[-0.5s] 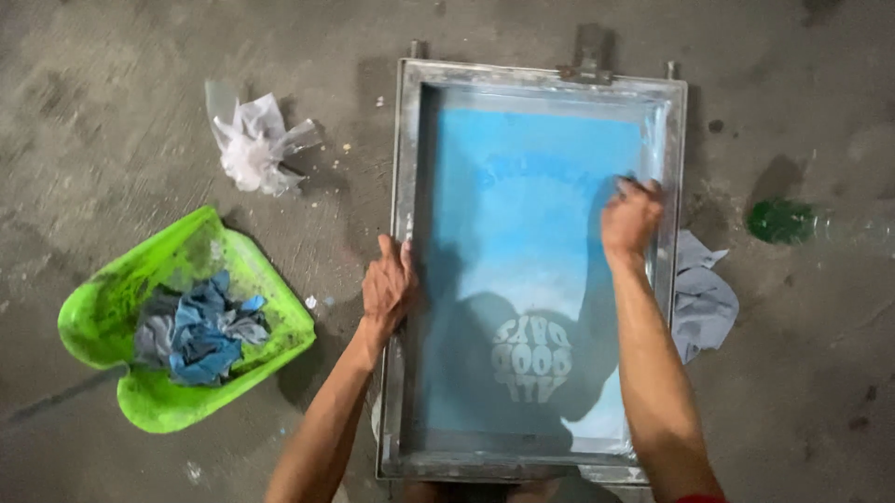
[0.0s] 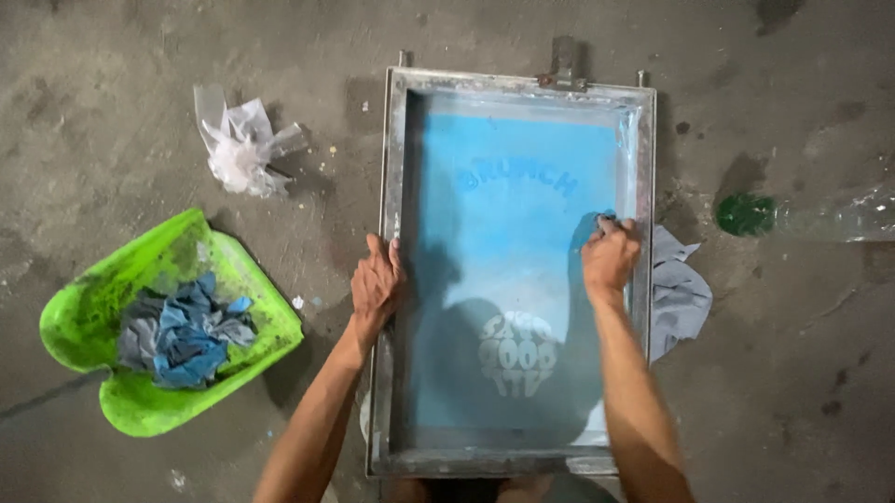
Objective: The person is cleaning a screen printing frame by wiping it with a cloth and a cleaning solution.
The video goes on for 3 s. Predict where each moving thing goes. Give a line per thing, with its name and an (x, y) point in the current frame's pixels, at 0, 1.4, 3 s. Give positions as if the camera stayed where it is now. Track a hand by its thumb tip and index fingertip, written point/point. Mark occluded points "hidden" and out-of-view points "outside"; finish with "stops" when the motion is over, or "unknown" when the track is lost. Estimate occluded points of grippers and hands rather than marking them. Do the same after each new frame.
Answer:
metal screen printing frame with blue mesh: (513, 277) (504, 272) (580, 226)
left hand: (390, 241)/(383, 253) (421, 314)/(407, 297) (708, 196)/(655, 107)
right hand: (583, 232)/(583, 234) (329, 295)/(315, 278) (688, 335)/(682, 325)

